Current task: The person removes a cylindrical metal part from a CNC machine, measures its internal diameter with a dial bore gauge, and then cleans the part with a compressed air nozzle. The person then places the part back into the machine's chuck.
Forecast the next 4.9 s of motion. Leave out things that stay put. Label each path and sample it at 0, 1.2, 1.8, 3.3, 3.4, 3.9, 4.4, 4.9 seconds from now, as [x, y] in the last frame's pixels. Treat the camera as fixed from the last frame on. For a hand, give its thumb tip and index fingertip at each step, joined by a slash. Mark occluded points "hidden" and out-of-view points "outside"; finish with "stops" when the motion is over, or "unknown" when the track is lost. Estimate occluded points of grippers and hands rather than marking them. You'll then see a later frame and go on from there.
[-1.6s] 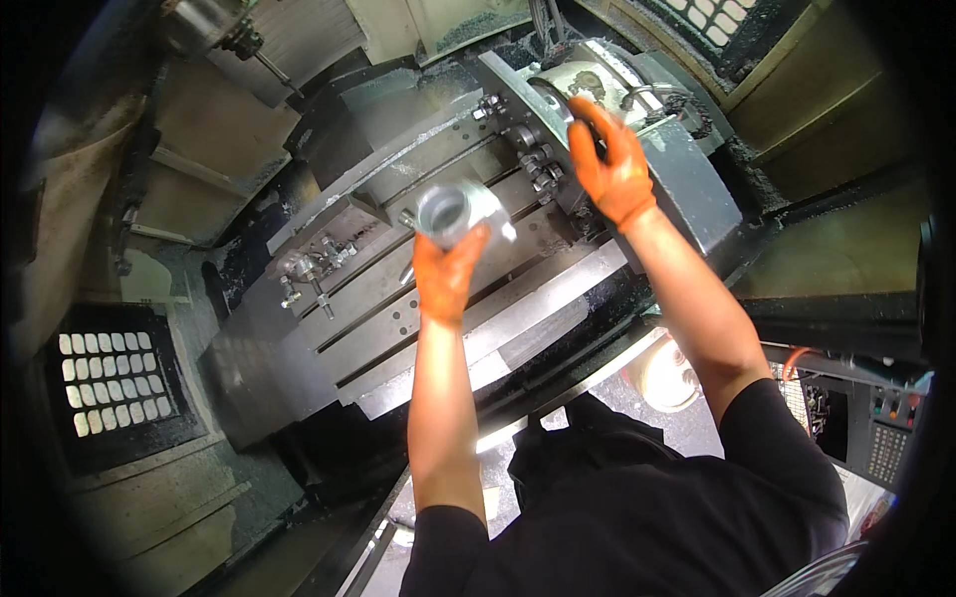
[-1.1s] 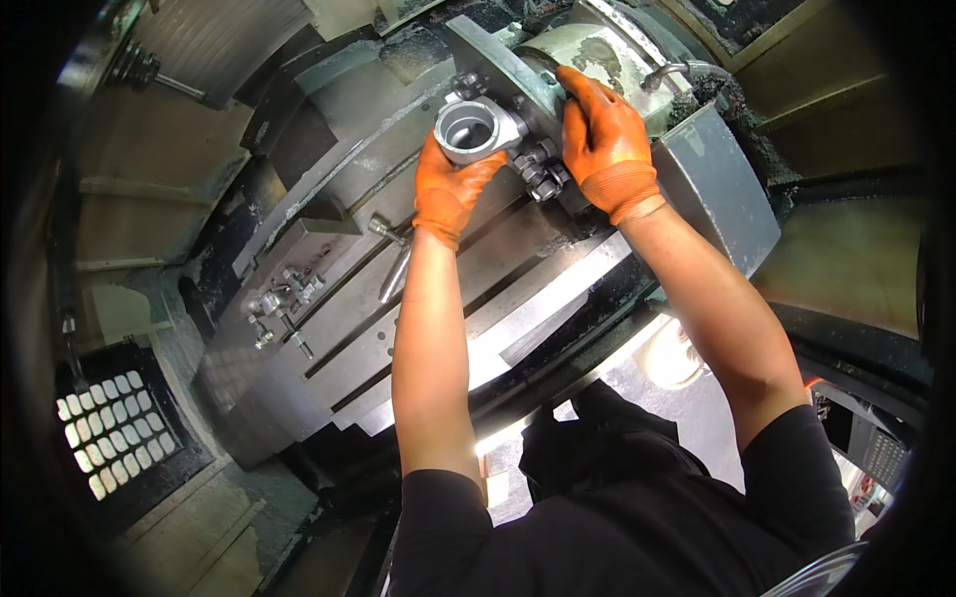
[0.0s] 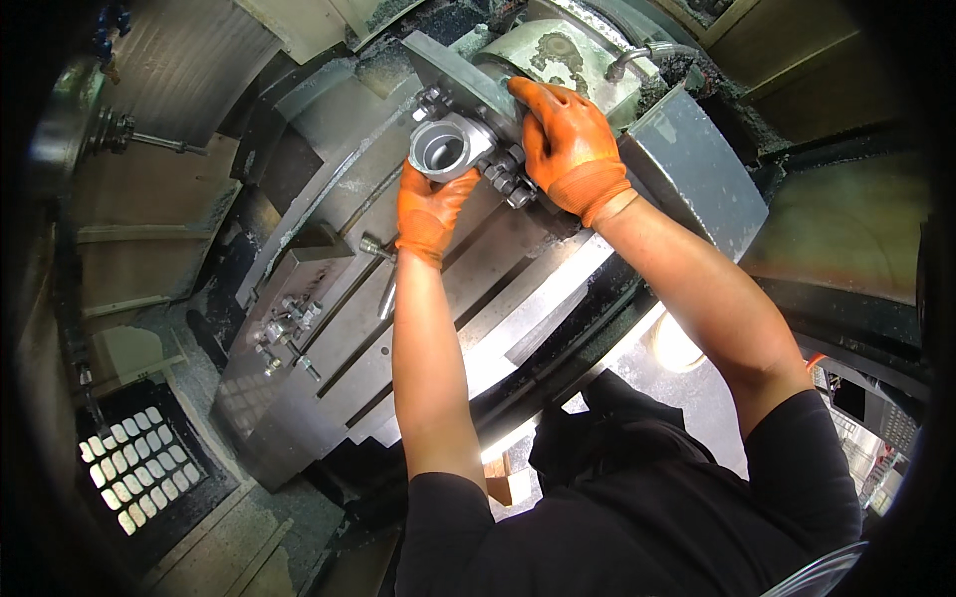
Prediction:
cylindrical metal part: [445, 149] [451, 142] [472, 141] [489, 143] [488, 143] [484, 143] [474, 141] [470, 144]
dark steel clamp with nut: [430, 104] [430, 104] [430, 104] [417, 98] [415, 98] [404, 110] [408, 104] [432, 99]
left hand: [479, 170]/[450, 136] [417, 135]/[446, 130] [427, 134]/[412, 108] [450, 82]/[460, 89] [450, 86]/[454, 90] [409, 100]/[437, 104] [431, 102]/[441, 113] [429, 93]/[455, 104]
right hand: [534, 116]/[516, 85] [531, 201]/[467, 133] [551, 203]/[489, 144] [561, 201]/[488, 149] [562, 203]/[488, 151] [563, 204]/[492, 151] [556, 206]/[485, 149] [553, 200]/[480, 148]

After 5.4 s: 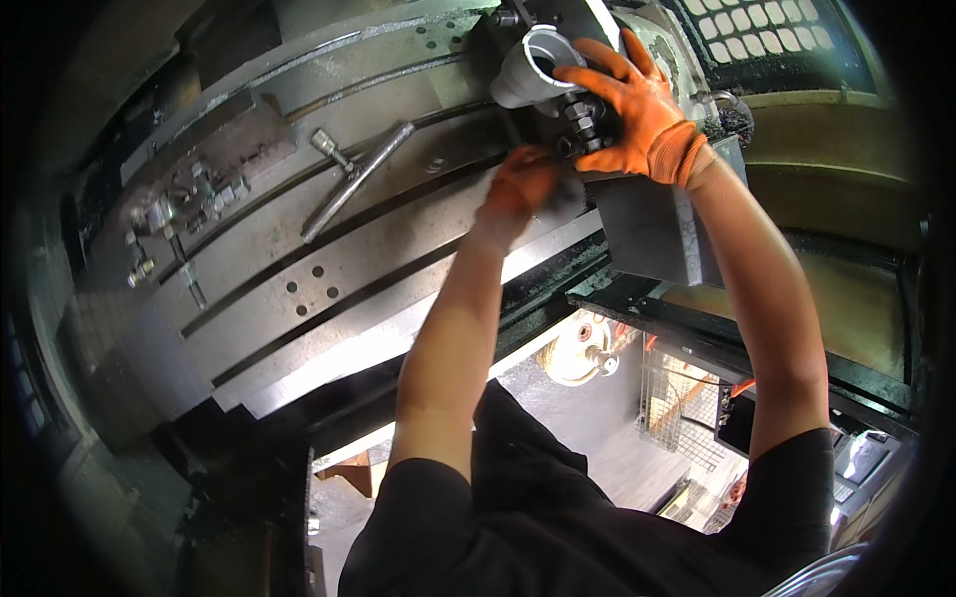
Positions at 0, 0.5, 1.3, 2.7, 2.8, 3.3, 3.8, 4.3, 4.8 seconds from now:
left hand: [543, 168]/[544, 151] [600, 172]/[585, 124] [603, 158]/[574, 130] [571, 147]/[561, 136] [582, 154]/[568, 144] [618, 165]/[589, 130] [609, 165]/[596, 146] [596, 149]/[576, 154] [623, 179]/[585, 128]
right hand: [591, 151]/[561, 73] [594, 153]/[565, 73] [591, 154]/[565, 71] [594, 151]/[560, 71] [597, 153]/[565, 72] [594, 157]/[564, 73] [594, 165]/[570, 74] [601, 150]/[570, 74] [605, 166]/[573, 77]

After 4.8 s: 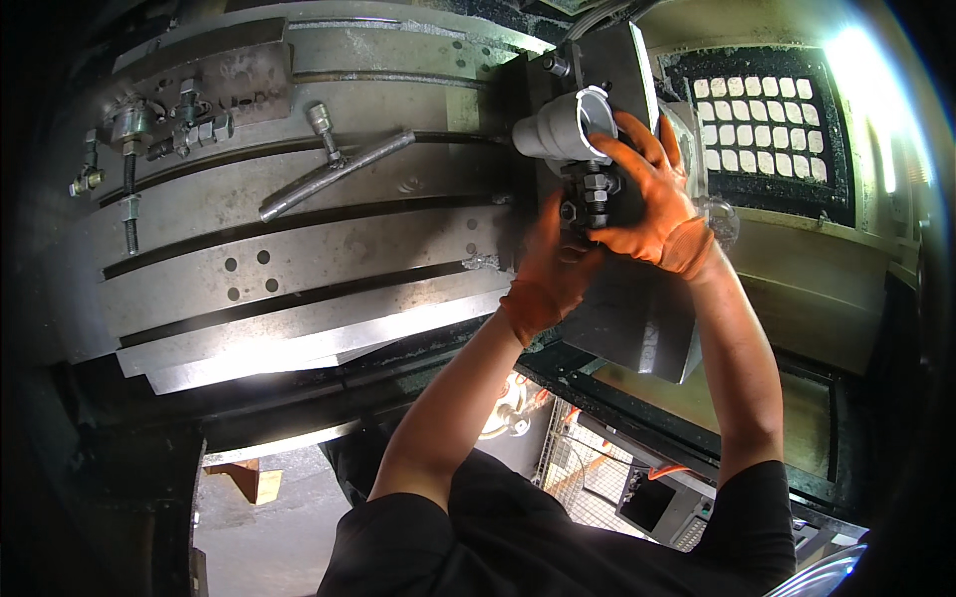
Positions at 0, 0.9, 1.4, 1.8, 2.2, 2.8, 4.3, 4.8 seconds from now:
cylindrical metal part: [569, 125] [563, 118] [562, 117] [560, 118] [551, 120] [552, 124] [545, 120] [552, 115]
T-handle socket wrench: [336, 169] [336, 169] [336, 169] [332, 166] [337, 134] [482, 49] [482, 44] [446, 192]
left hand: [604, 252]/[580, 192] [571, 215]/[556, 193] [571, 209]/[568, 186] [340, 184]/[339, 151] [341, 146]/[328, 131] [488, 6]/[477, 39] [487, 33]/[467, 52] [449, 140]/[438, 166]
right hand: [594, 236]/[596, 139] [577, 219]/[585, 133] [591, 218]/[583, 130] [563, 223]/[581, 138] [555, 226]/[565, 145] [556, 234]/[564, 148] [549, 229]/[555, 144] [558, 216]/[568, 125]

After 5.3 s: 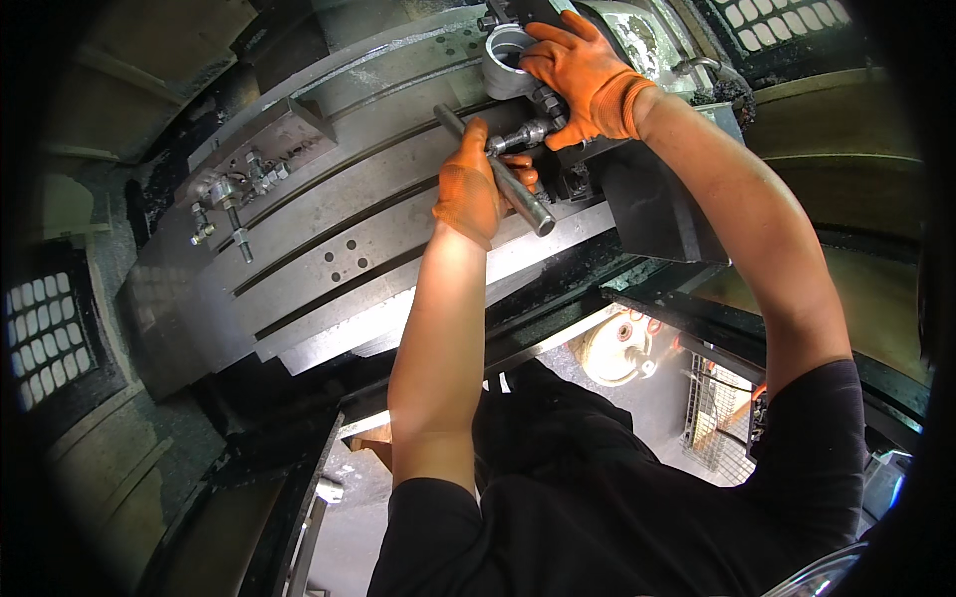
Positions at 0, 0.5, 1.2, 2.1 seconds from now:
T-handle socket wrench: [494, 161] [483, 151] [483, 135] [481, 154]
left hand: [482, 119]/[508, 139] [512, 147]/[490, 138] [495, 128]/[484, 132] [478, 114]/[486, 135]

